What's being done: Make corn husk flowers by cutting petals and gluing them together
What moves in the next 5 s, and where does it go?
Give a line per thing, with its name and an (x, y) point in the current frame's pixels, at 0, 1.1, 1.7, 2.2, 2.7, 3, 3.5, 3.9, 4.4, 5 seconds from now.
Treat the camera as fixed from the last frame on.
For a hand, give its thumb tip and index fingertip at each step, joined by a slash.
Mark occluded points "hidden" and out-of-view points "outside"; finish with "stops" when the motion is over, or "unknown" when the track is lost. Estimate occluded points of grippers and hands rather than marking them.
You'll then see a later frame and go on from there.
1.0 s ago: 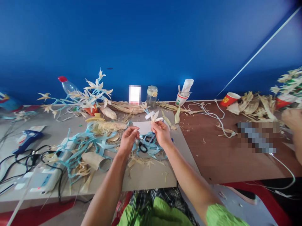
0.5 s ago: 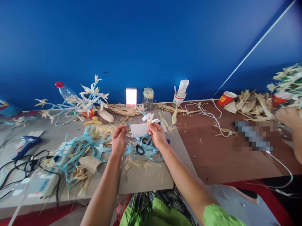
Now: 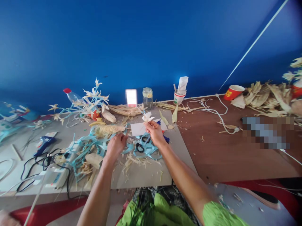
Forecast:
small corn husk flower: (147, 118) (143, 122) (144, 120) (145, 120) (141, 124) (140, 125) (138, 124) (137, 124) stops
light blue ribbon: (146, 147) (144, 146) (143, 141) (143, 144) (145, 146) (144, 147) stops
left hand: (128, 135)/(126, 140) (136, 125)/(138, 126) (138, 128)/(139, 127) (135, 127)/(135, 128) (140, 130)/(140, 130) (140, 131)/(138, 129) (138, 130)/(136, 131) (138, 130)/(137, 131) (139, 132)/(138, 130) (139, 132)/(138, 133)
right hand: (145, 123)/(147, 128) (142, 127)/(142, 129) (142, 125)/(145, 129) (144, 125)/(146, 128) (141, 128)/(143, 131) (140, 129)/(142, 132) (140, 129)/(140, 131) (140, 130)/(140, 133) (142, 129)/(141, 133) (140, 131)/(143, 136)

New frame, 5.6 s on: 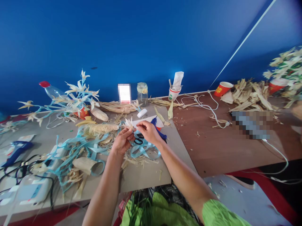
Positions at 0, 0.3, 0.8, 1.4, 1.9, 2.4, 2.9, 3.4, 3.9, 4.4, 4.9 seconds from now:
blue hot glue gun: (158, 128) (155, 128) (152, 129) (152, 128) (170, 126) (152, 137) stops
right hand: (138, 127)/(136, 127) (146, 122)/(144, 121) (151, 122)/(152, 120) (155, 134)/(156, 129) (164, 129)/(163, 126) (148, 142)/(147, 141) (146, 142)/(146, 141) (146, 140)/(147, 141) (147, 141)/(147, 141) stops

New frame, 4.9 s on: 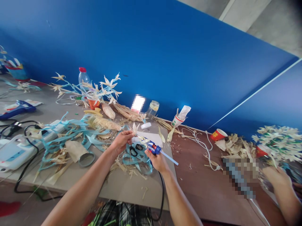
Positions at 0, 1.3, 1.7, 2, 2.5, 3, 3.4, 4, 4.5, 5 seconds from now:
small corn husk flower: (135, 128) (140, 131) (145, 134) (146, 135) (146, 136) (145, 137) (145, 137) (145, 136) (148, 137) (149, 136)
blue hot glue gun: (152, 147) (166, 144) stops
left hand: (137, 134)/(134, 136) (141, 137)/(138, 135) (146, 140)/(143, 138) (147, 142)/(146, 136) (147, 142)/(145, 141) (148, 143)/(145, 145) (147, 143)/(143, 144) (148, 143)/(142, 144) (148, 144)/(145, 144) (150, 143)/(147, 145)
right hand: (146, 150)/(146, 152) (147, 143)/(143, 143) (142, 145)/(143, 148) (144, 144)/(146, 148) (148, 145)/(148, 148) (148, 145)/(148, 149) (147, 145)/(148, 148) (148, 144)/(147, 144) (149, 144)/(149, 146) (152, 144)/(151, 147)

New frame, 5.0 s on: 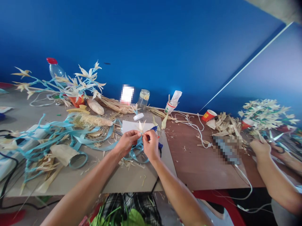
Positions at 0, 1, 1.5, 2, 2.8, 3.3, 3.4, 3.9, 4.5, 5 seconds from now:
small corn husk flower: (142, 127) (141, 129) (140, 128) (140, 128) (143, 131) (146, 132) (145, 132) (145, 134) (149, 133) (148, 133)
light blue ribbon: (137, 151) (138, 152) (139, 151) (137, 151) (141, 152) (141, 152) (141, 152) (143, 152) stops
left hand: (142, 135)/(140, 137) (142, 134)/(141, 138) (143, 135)/(141, 138) (141, 134)/(138, 137) (145, 139)/(142, 142) (145, 141)/(141, 142) (145, 141)/(141, 143) (145, 142)/(144, 144) stops

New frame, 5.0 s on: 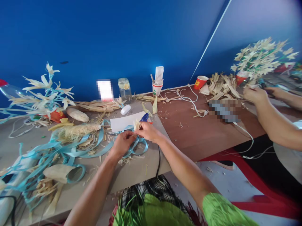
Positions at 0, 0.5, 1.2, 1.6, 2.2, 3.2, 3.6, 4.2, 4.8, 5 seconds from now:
small corn husk flower: (137, 126) (135, 126) (133, 126) (135, 127) (134, 126) (136, 122) (135, 125) (141, 118) stops
right hand: (132, 133)/(137, 132) (134, 134)/(135, 134) (132, 134)/(135, 134) (133, 134)/(135, 133) (134, 134)/(134, 134) (132, 130)/(137, 130) (134, 134)/(134, 134) (135, 124)/(142, 127) (139, 125)/(143, 128) (139, 126)/(143, 130)

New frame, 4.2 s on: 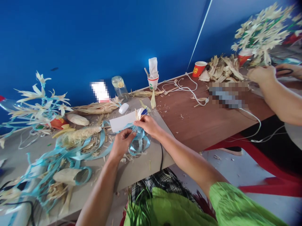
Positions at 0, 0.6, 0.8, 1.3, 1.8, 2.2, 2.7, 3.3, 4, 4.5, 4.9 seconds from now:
small corn husk flower: (139, 116) (140, 115) (139, 116) (138, 120) (138, 121) (136, 121) (133, 121) (134, 120) (106, 119) (108, 121) (108, 120)
blue hot glue gun: (145, 113) (145, 113) (145, 113) (145, 113) (145, 113) (145, 113) (145, 113) (145, 113) (143, 120) (142, 116) (143, 108)
light blue ribbon: (139, 142) (140, 142) (140, 142) (140, 143) (140, 143) (140, 142) (139, 143) (140, 142) (134, 139) stops
left hand: (136, 133)/(134, 136) (133, 132)/(134, 135) (134, 134)/(134, 136) (135, 134)/(135, 136) (138, 138)/(137, 139) (139, 136)/(137, 137) (137, 133)/(136, 136) (135, 133)/(135, 135) (120, 128)/(117, 130) (121, 128)/(120, 133) (120, 128)/(120, 131)
right hand: (133, 122)/(141, 125) (136, 123)/(141, 125) (136, 124)/(140, 127) (137, 129)/(139, 132) (137, 130)/(140, 133) (132, 130)/(138, 129) (133, 129)/(135, 129) (130, 128)/(135, 128) (145, 126)/(147, 117) (144, 121)/(147, 115) (146, 109)/(144, 110)

